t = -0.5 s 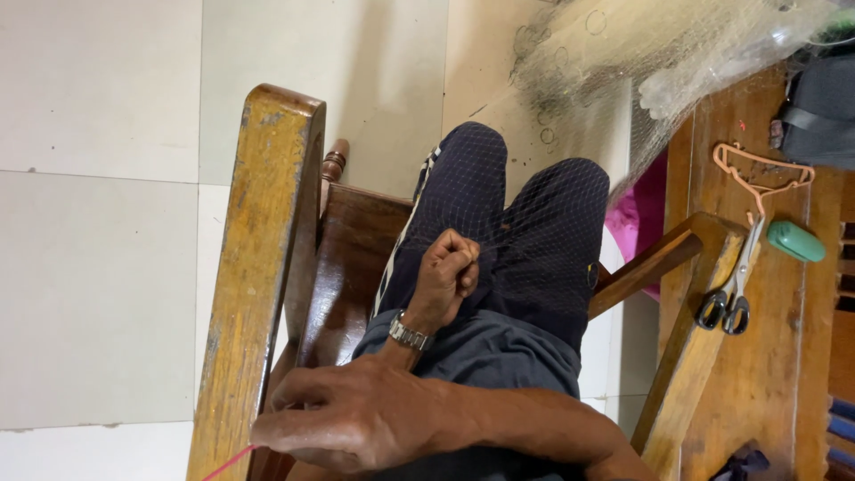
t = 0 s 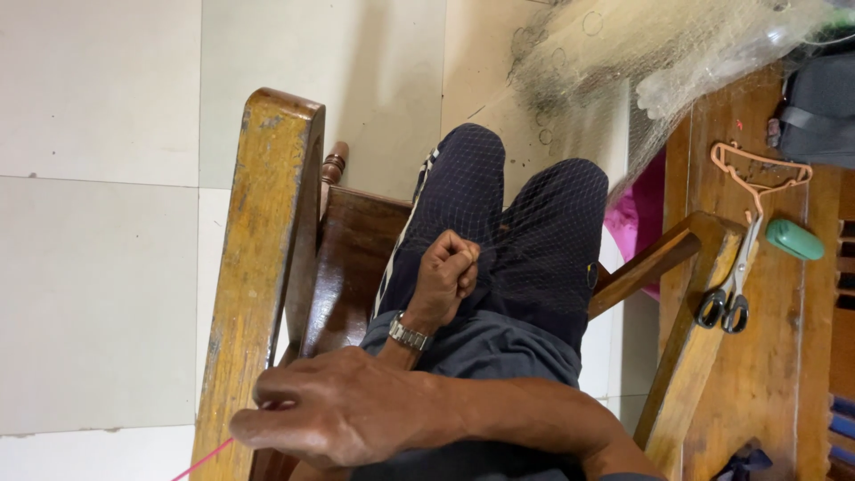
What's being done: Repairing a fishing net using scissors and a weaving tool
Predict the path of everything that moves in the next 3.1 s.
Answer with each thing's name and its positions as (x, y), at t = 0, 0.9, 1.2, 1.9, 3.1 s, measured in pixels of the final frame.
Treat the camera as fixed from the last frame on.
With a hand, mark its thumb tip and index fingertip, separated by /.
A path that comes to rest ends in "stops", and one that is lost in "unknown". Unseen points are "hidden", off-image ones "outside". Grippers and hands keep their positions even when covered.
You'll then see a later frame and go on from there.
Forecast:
pink net weaving needle: (204, 460) (502, 251) (510, 265) (493, 254) (442, 238)
left hand: (473, 255)/(460, 261) (480, 261)/(469, 259) (481, 260)/(473, 258) stops
right hand: (263, 445)/(240, 421) (529, 258)/(522, 251) (532, 278)/(528, 270) (521, 258)/(515, 256) (460, 247)/(470, 247)

